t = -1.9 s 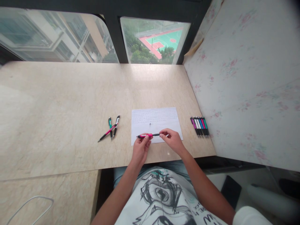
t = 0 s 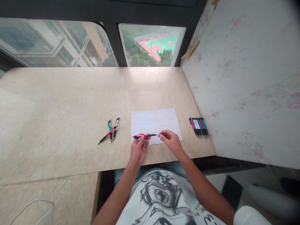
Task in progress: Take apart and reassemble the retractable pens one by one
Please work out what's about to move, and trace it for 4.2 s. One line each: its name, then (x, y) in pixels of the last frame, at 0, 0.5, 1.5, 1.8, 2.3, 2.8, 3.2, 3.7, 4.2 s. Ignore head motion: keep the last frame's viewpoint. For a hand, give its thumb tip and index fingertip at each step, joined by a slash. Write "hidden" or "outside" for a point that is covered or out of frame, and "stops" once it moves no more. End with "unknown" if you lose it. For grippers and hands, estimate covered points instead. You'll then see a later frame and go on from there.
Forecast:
pink retractable pen: (144, 136) (148, 137) (148, 137) (148, 137) (149, 137) (163, 129) (167, 127) stops
left hand: (145, 137)/(143, 135) (148, 138)/(146, 136) (148, 137)/(146, 136) (148, 137)/(146, 137) (150, 138)/(149, 136) (150, 139)/(150, 139) (144, 140)/(145, 140) stops
right hand: (160, 136)/(159, 135) (161, 134)/(161, 141) (161, 135)/(160, 139) (160, 135)/(162, 141) (155, 140)/(154, 136) (161, 133)/(162, 129) (167, 130)/(174, 117) (167, 130)/(174, 118) (168, 130)/(175, 120)

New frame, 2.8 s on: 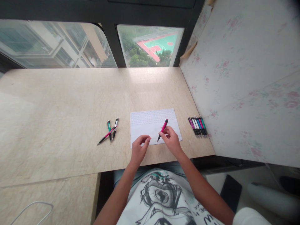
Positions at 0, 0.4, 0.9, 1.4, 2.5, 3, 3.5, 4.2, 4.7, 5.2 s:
pink retractable pen: (163, 129) (166, 127) (166, 128) (167, 128) (175, 126) (178, 126) (176, 123) (176, 123) (177, 123) (182, 122)
left hand: (150, 139)/(150, 139) (143, 140)/(144, 140) stops
right hand: (161, 133)/(162, 129) (166, 130)/(174, 117) (166, 130)/(173, 118) (167, 130)/(174, 120) (171, 127)/(172, 126) (169, 120)/(168, 122) (169, 118)/(171, 125) (169, 118)/(173, 125) (170, 118)/(173, 125) (179, 115)/(174, 120)

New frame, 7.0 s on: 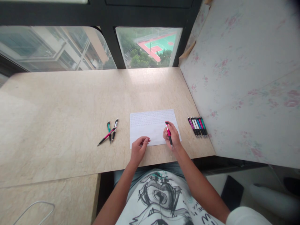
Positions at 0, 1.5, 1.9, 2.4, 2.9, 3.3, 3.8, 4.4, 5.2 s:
pink retractable pen: (169, 135) (168, 131) (184, 124) (184, 125) (189, 124) (190, 124) (190, 127) stops
pink retractable pen: (107, 137) (107, 137) (107, 137) (107, 137) (107, 137) (107, 137) (107, 137) (108, 134) (145, 136)
left hand: (147, 140)/(149, 140) (145, 139)/(147, 140) (145, 139)/(146, 140) (145, 139)/(146, 140) (145, 139)/(146, 140) (145, 139)/(146, 139) (139, 139)/(140, 137) (109, 136)/(109, 135) (146, 138)/(145, 136)
right hand: (168, 125)/(166, 124) (171, 124)/(171, 123) (182, 123)/(184, 123) (185, 126)/(185, 126) (190, 125)/(190, 126) (191, 125)/(191, 126) (175, 129)/(174, 130) (168, 131)/(167, 132) (160, 136)/(158, 142)

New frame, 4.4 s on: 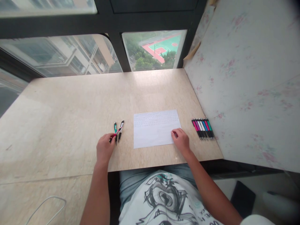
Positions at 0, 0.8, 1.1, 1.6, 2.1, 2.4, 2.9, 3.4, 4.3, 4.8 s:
pink retractable pen: (115, 134) (150, 137) (150, 135) (143, 136) (148, 139) (148, 140) (147, 140) stops
small metal pen tip: hidden hidden hidden hidden hidden hidden (158, 139) (158, 138) (157, 138) (163, 134)
left hand: (115, 137)/(116, 135) (152, 139)/(150, 137) (150, 136)/(149, 134) (144, 137)/(142, 134) (148, 139)/(148, 137) (149, 139)/(151, 138) (148, 138)/(150, 139) (147, 139)/(149, 139) (144, 139)/(146, 138) (146, 138)/(149, 137)
right hand: (173, 132)/(172, 133) (165, 137)/(163, 143) (165, 135)/(164, 140) (161, 136)/(159, 139) (160, 137)/(160, 144) (161, 136)/(162, 145) (158, 139)/(159, 143) (159, 138)/(158, 140) (158, 139)/(157, 139) (164, 136)/(163, 135)

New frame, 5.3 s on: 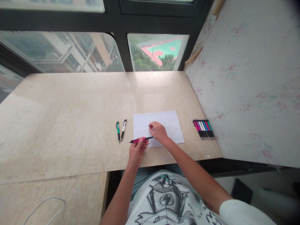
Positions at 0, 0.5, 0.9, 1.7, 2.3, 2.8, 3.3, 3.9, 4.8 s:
black rubber pen grip: hidden hidden (153, 139) (158, 129) (151, 127) stops
left hand: (142, 139)/(145, 139) (141, 139)/(143, 138) (146, 139)/(148, 139) (140, 138)/(142, 137) (139, 138)/(141, 138) (147, 139)/(149, 138) stops
right hand: (151, 128)/(149, 128) (153, 128)/(149, 126) (155, 138)/(155, 143) (160, 132)/(159, 132) (154, 130)/(152, 132) (156, 139)/(155, 141) (156, 140)/(156, 140) (158, 137)/(158, 143) (157, 139)/(156, 139)

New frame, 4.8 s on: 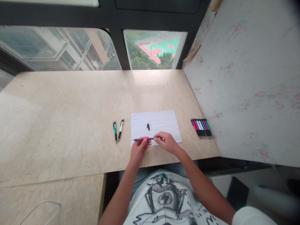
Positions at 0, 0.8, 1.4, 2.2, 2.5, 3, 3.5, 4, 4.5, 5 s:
pink retractable pen: (144, 139) (144, 139) (143, 139) (139, 137) (138, 138) (137, 138) (141, 139) (143, 139) (137, 136) (136, 139)
black lower pen barrel: (154, 138) (154, 138) (154, 137) (159, 132) (158, 129) (150, 128) stops
small pen spring: hidden hidden hidden hidden hidden hidden hidden (154, 139) (157, 133) (153, 128)
left hand: (146, 139)/(148, 139) (146, 139)/(147, 138) (145, 139)/(147, 138) (140, 138)/(142, 137) (139, 138)/(141, 137) (139, 139)/(141, 138) (143, 139)/(144, 138) (146, 138)/(147, 137) (140, 136)/(140, 135) (140, 138)/(139, 137)
right hand: (155, 139)/(154, 139) (155, 140)/(155, 138) (157, 139)/(156, 138) (164, 133)/(161, 132) (160, 131)/(158, 128) (153, 131)/(151, 129) (155, 139)/(153, 139) (157, 140)/(155, 140) (159, 134)/(158, 135) (153, 128)/(152, 131)

